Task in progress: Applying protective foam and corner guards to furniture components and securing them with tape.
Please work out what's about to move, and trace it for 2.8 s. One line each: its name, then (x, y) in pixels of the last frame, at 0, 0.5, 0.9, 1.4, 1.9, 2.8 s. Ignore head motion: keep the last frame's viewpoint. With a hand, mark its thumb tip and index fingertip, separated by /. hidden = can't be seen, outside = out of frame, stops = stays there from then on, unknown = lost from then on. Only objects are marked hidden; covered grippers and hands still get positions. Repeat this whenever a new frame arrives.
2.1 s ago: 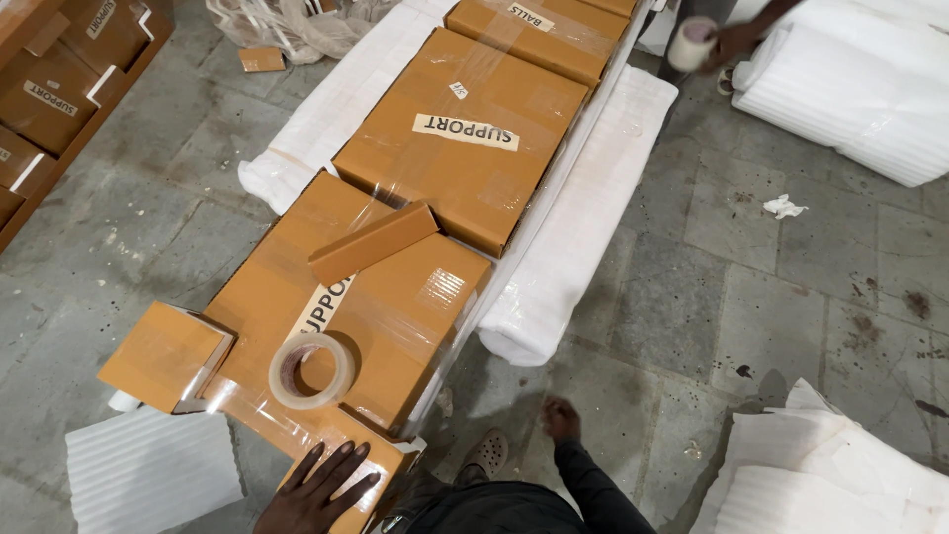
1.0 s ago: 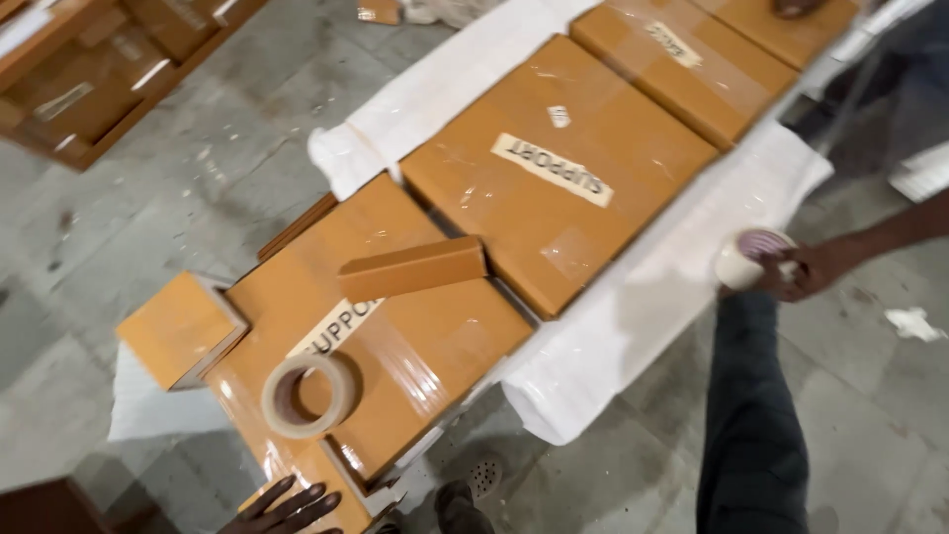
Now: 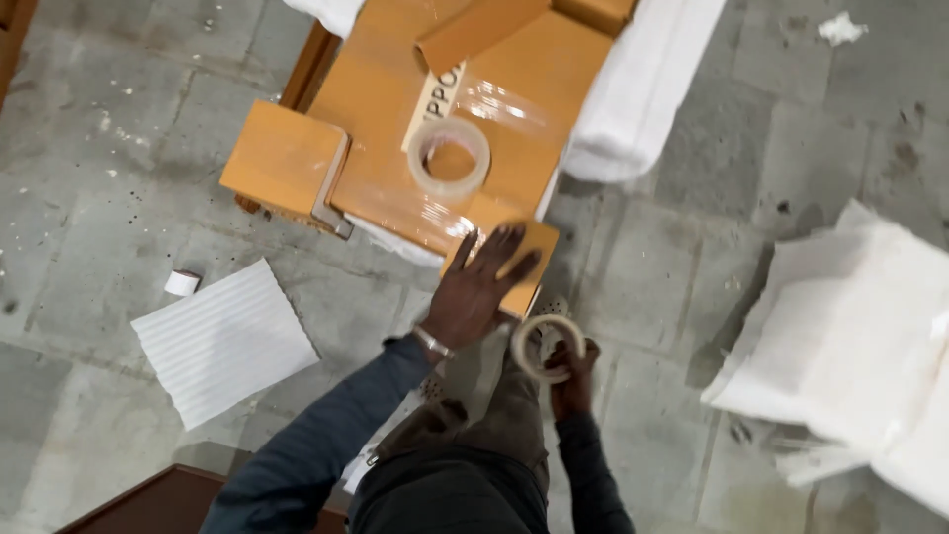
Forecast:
whitish tape roll: (547, 347) (420, 346) (426, 323) (413, 326) (390, 313) (338, 309)
short cardboard corner guard: (482, 27) (482, 27) (487, 30) (452, 25) (234, 200) (270, 209)
left hand: (509, 320)/(535, 250) (520, 327)/(537, 263) (529, 95)/(509, 46) (433, 61)/(416, 44) (239, 232)/(254, 190) (273, 234)/(273, 209)
right hand: (576, 343)/(586, 332) (486, 346)/(508, 335) (478, 347)/(501, 342) (480, 364)/(504, 359) (490, 366)/(508, 363) (474, 355)/(492, 361)

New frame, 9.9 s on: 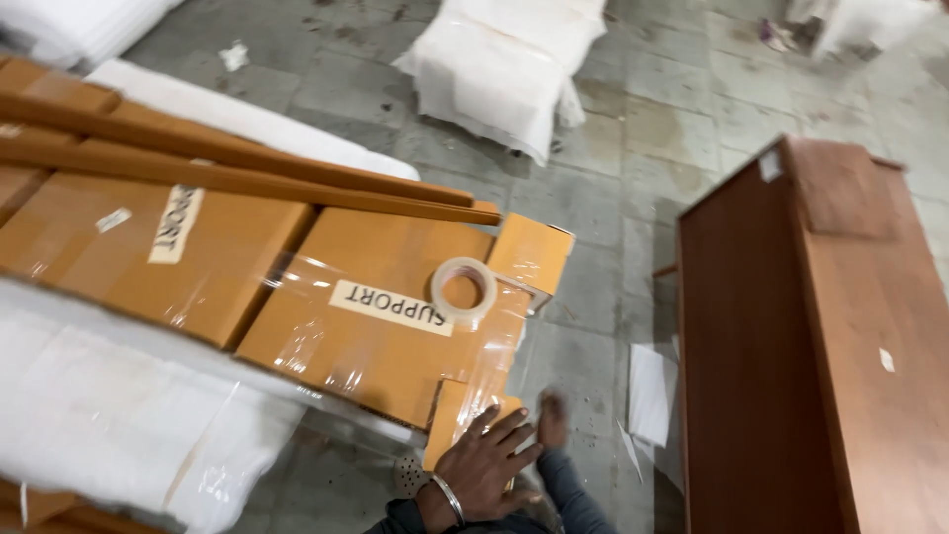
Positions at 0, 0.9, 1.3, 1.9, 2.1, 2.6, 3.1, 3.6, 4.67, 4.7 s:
long cardboard edge guard: (222, 148) (225, 173) (203, 217) (221, 229) (231, 233) (238, 206) (252, 210) (248, 225) (281, 185) (283, 184)
long cardboard edge guard: (237, 182) (216, 210) (223, 246) (265, 262) (275, 283) (277, 355) stops
left hand: (535, 494)/(529, 448) (492, 417)/(454, 404) (488, 401)/(456, 392) (487, 401)/(459, 400) (484, 401)/(454, 397) (486, 402)/(461, 396) (484, 409)/(464, 405) (477, 403)/(462, 403) (475, 414)/(462, 413) (474, 414)/(462, 414)
right hand: (525, 398)/(523, 395) (441, 220)/(428, 204) (418, 263)/(391, 236) (402, 253)/(397, 245) (403, 244)/(404, 233) (408, 210)/(413, 200) (413, 204)/(415, 190) (417, 212)/(404, 197) (448, 210)/(441, 172) (451, 207)/(442, 168)

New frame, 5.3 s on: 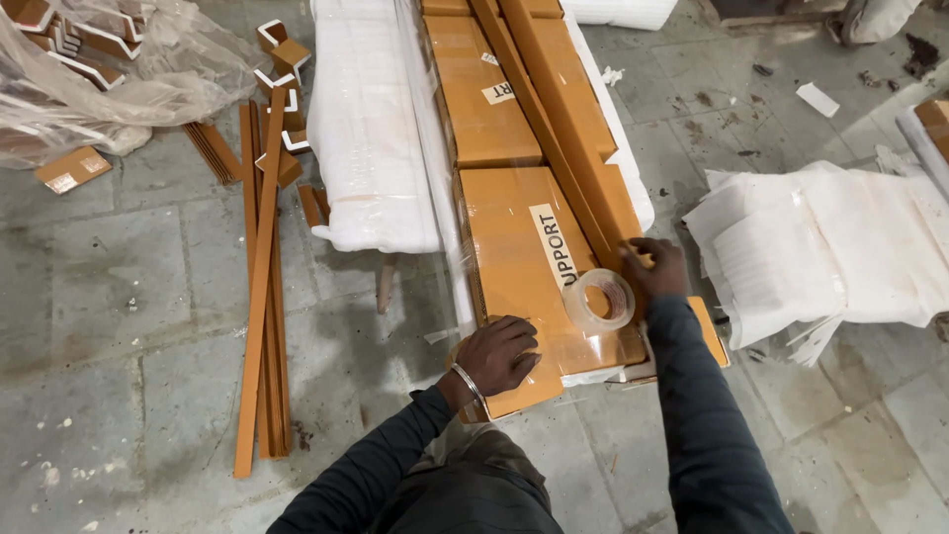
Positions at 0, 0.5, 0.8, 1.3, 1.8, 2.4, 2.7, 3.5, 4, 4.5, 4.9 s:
long cardboard edge guard: (566, 119) (574, 106) (535, 128) (501, 195) (478, 233) (483, 242) (481, 239) (482, 238) (483, 241) (475, 244) (463, 245)
left hand: (536, 358)/(529, 351) (512, 360)/(504, 340) (503, 401)/(477, 348) (510, 416)/(482, 371) (511, 409)/(485, 373) (509, 412)/(486, 382) (514, 416)/(484, 367) (510, 418)/(478, 338) (509, 419)/(474, 340) (513, 424)/(479, 374) (505, 429)/(477, 398)
right hand: (628, 249)/(635, 241) (628, 223)/(630, 216) (594, 232)/(599, 228) (556, 317)/(552, 299) (518, 348)/(515, 329) (525, 356)/(518, 336) (521, 355)/(515, 335) (517, 354)/(510, 339) (516, 355)/(519, 341) (500, 361)/(521, 337) (451, 336)/(460, 294)

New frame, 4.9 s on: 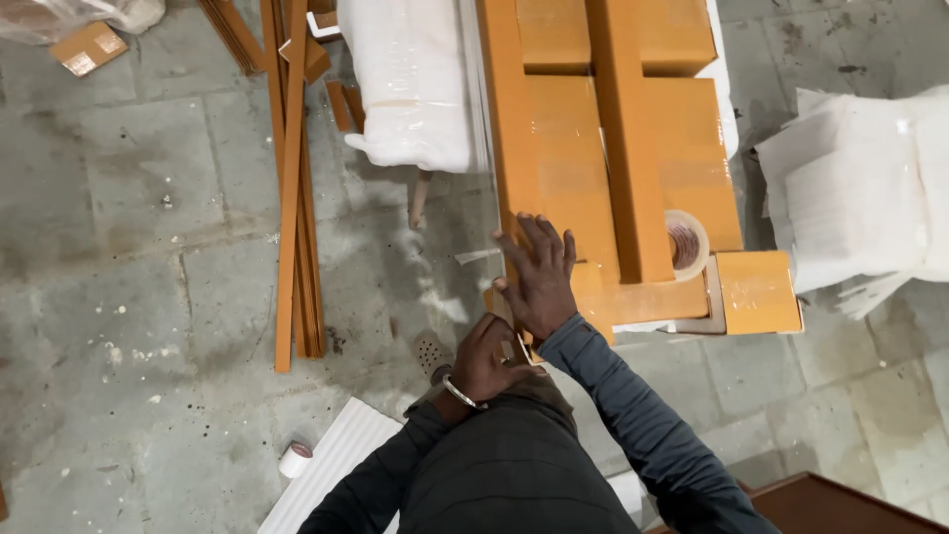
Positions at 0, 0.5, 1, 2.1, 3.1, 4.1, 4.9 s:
long cardboard edge guard: (513, 163) (515, 164) (515, 158) (509, 132) stops
long cardboard edge guard: (629, 136) (629, 136) (629, 136) (846, 147) (839, 159) (827, 131) outside
left hand: (544, 368)/(516, 333) (544, 371)/(509, 270) (539, 372)/(517, 274) (804, 295)/(743, 231) (787, 286)/(753, 229) (775, 278)/(752, 246) outside
right hand: (496, 273)/(509, 227) (556, 264)/(556, 249) (563, 266)/(567, 249) (798, 258)/(774, 233) (757, 319)/(777, 282) (770, 277)/(757, 259) (753, 267)/(761, 258)

